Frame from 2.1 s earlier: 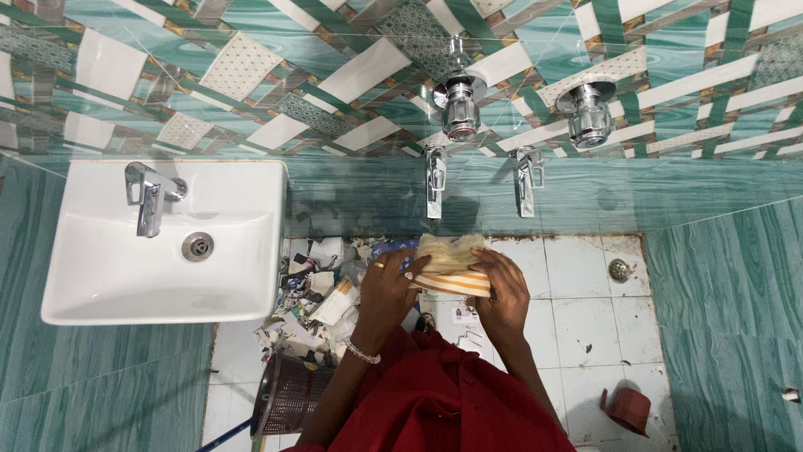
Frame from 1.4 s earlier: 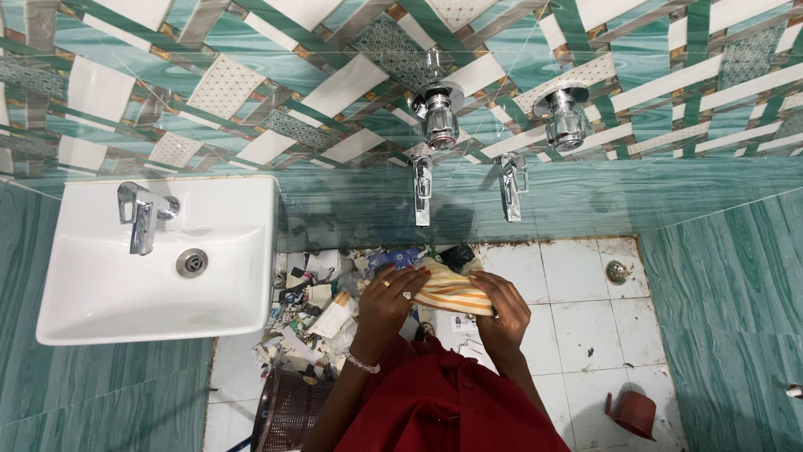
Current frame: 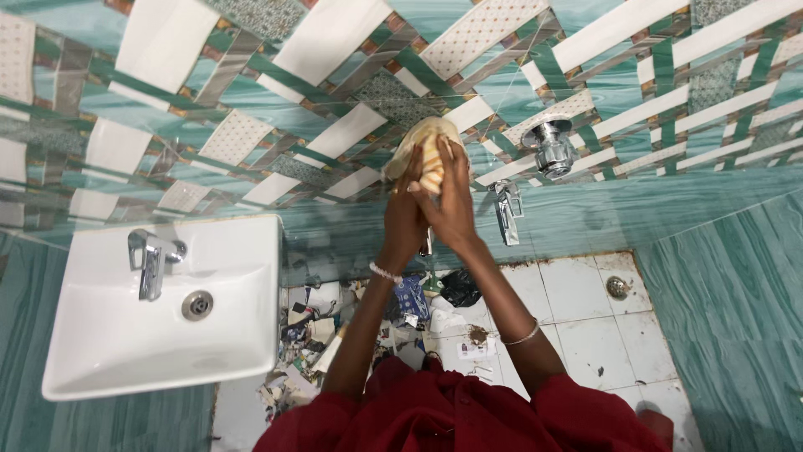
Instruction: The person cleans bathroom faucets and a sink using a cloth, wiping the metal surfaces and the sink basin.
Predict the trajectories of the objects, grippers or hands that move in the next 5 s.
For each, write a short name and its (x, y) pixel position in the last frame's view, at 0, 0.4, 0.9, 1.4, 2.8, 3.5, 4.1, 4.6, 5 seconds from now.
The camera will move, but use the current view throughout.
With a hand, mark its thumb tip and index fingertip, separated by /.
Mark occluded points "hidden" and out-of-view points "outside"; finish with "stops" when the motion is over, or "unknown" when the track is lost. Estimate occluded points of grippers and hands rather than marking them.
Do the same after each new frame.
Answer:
yellow striped cloth: (427, 151) (429, 147) (404, 155) (416, 154) (416, 159) (409, 174) (411, 175) (408, 167) (405, 159)
left hand: (422, 198)/(426, 172) (410, 258)/(409, 232) (366, 297)/(374, 283) (370, 299)/(379, 289) (415, 180)/(402, 147) (438, 187)/(417, 151) (411, 207)/(410, 174) (416, 197)/(412, 167) (448, 173)/(445, 143)
right hand: (419, 188)/(442, 139) (409, 167)/(422, 133) (405, 159)/(429, 133) (398, 180)/(396, 161) (423, 169)/(424, 145) (451, 167)/(443, 161) (430, 191)/(434, 171) (438, 178)/(428, 158) (458, 167)/(461, 149)

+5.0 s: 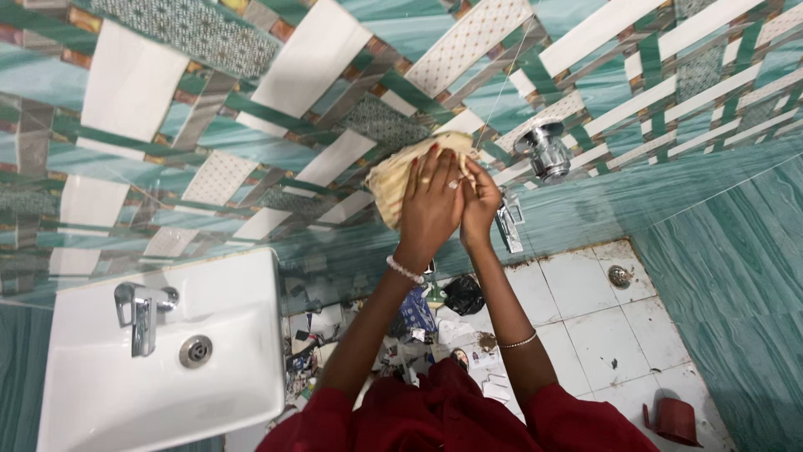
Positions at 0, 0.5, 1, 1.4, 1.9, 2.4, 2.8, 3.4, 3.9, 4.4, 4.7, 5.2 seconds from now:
yellow striped cloth: (412, 176) (425, 171) (425, 171) (446, 240) (421, 229) (419, 223) (412, 219) (417, 220) (418, 228) (426, 238) (417, 226) (421, 265)
left hand: (458, 187)/(452, 156) (436, 187)/(413, 161) (434, 188)/(422, 162) (428, 258)/(434, 234) (419, 245)/(409, 221) (422, 254)/(414, 227) (422, 239)/(412, 215) (421, 233)/(410, 210) (412, 213)/(409, 200) (421, 259)/(414, 238) (418, 248)/(407, 223) (430, 284)/(431, 265)
right hand: (464, 178)/(465, 160) (446, 173)/(444, 158) (450, 174)/(440, 174) (460, 249)/(456, 242) (439, 250)/(448, 222) (424, 251)/(422, 226) (422, 235)/(422, 209) (426, 233)/(425, 208) (419, 212)/(417, 197) (428, 258)/(423, 240) (423, 240)/(418, 223) (441, 275)/(438, 258)

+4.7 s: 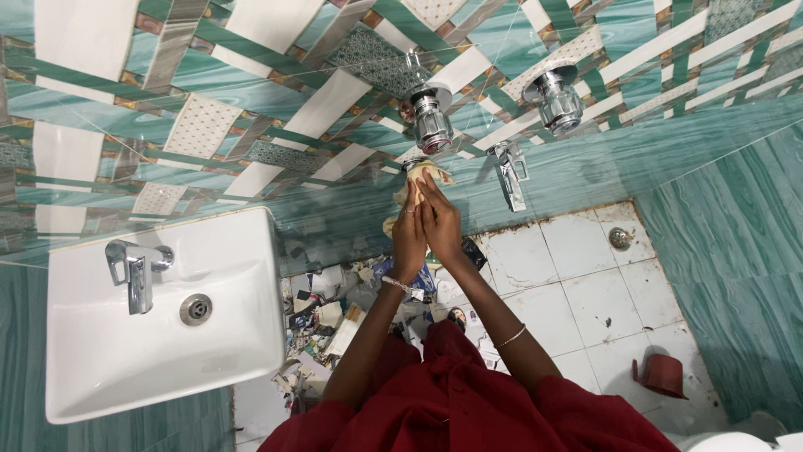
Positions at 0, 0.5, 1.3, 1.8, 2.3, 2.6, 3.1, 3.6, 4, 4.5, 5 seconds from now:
yellow striped cloth: (419, 186) (422, 227) (422, 208) (424, 224) (429, 219) (427, 234) (425, 228) (427, 234) (428, 242) (420, 244) (423, 235)
left hand: (419, 208)/(409, 183) (430, 246)/(432, 226) (420, 228)/(405, 206) (425, 242)/(420, 211) (427, 234)/(411, 204) (418, 227)/(397, 213) (409, 207)/(418, 197) (404, 212)/(409, 192) (413, 227)/(406, 211) (421, 270)/(425, 274) (406, 260)/(412, 258)
right hand: (425, 201)/(420, 183) (442, 238)/(440, 220) (419, 226)/(421, 206) (429, 234)/(434, 208) (429, 228)/(440, 196) (441, 220)/(452, 200) (441, 202)/(427, 193) (444, 215)/(432, 209) (431, 216)/(430, 202) (418, 239)/(420, 221) (406, 226)/(415, 207)

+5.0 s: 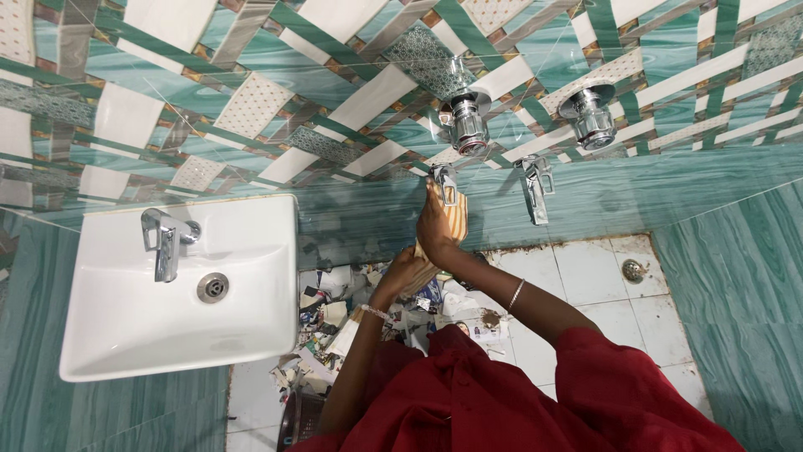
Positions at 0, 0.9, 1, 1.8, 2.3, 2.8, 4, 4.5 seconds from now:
yellow striped cloth: (442, 234) (439, 231) (440, 226) (444, 268) (446, 267) (422, 275) (440, 222) (438, 216)
left hand: (423, 257)/(428, 256) (420, 258)/(426, 250) (421, 252)/(427, 248) (441, 285)/(438, 274) (441, 289)/(441, 284) (415, 295)/(417, 290) (439, 234)/(423, 213) (435, 211)/(429, 196)
right hand: (426, 223)/(437, 205) (424, 229)/(427, 212) (423, 222)/(426, 203) (447, 243)/(438, 228) (456, 241)/(457, 227) (437, 249)/(443, 235) (450, 220)/(449, 207) (450, 194)/(451, 180)

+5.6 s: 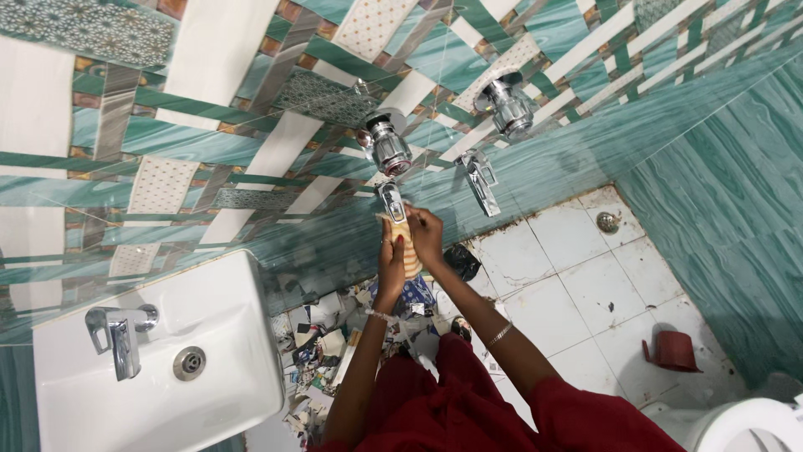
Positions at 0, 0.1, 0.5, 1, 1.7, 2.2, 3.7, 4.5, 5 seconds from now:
yellow striped cloth: (404, 245) (402, 250) (422, 307) (455, 311) (477, 262) (483, 220) (469, 126) (449, 129) (462, 136)
left hand: (402, 238)/(387, 221) (400, 246)/(386, 225) (406, 303)/(403, 287) (449, 320)/(424, 274) (484, 281)/(481, 261) (467, 223)/(460, 192) (484, 140)/(462, 106) (453, 152)/(422, 131) (477, 159)/(445, 126)
right hand: (408, 212)/(404, 208) (409, 226)/(405, 218) (432, 281)/(427, 271) (484, 301)/(482, 288) (493, 284)/(518, 223) (563, 211)/(553, 200) (483, 155)/(480, 112) (462, 158)/(453, 105) (474, 169)/(477, 129)

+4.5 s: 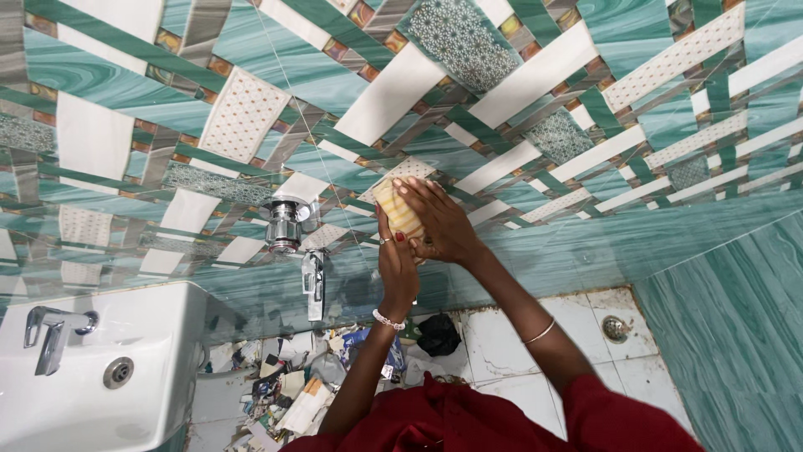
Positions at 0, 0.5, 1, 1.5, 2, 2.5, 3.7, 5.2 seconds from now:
yellow striped cloth: (400, 208) (417, 215) (417, 222) (417, 224) (419, 218) (416, 220) (430, 253) (432, 250)
left hand: (399, 230)/(381, 203) (422, 241)/(402, 204) (415, 242)/(395, 215) (405, 244)/(396, 214) (412, 243)/(407, 218) (448, 251)/(453, 229) (426, 267)/(427, 248) (424, 252)/(412, 229)
right hand: (405, 238)/(405, 188) (422, 248)/(438, 210) (416, 253)/(439, 208) (427, 252)/(437, 218) (425, 244)/(432, 215) (456, 244)/(445, 235) (445, 255)/(449, 241) (451, 235)/(446, 217)

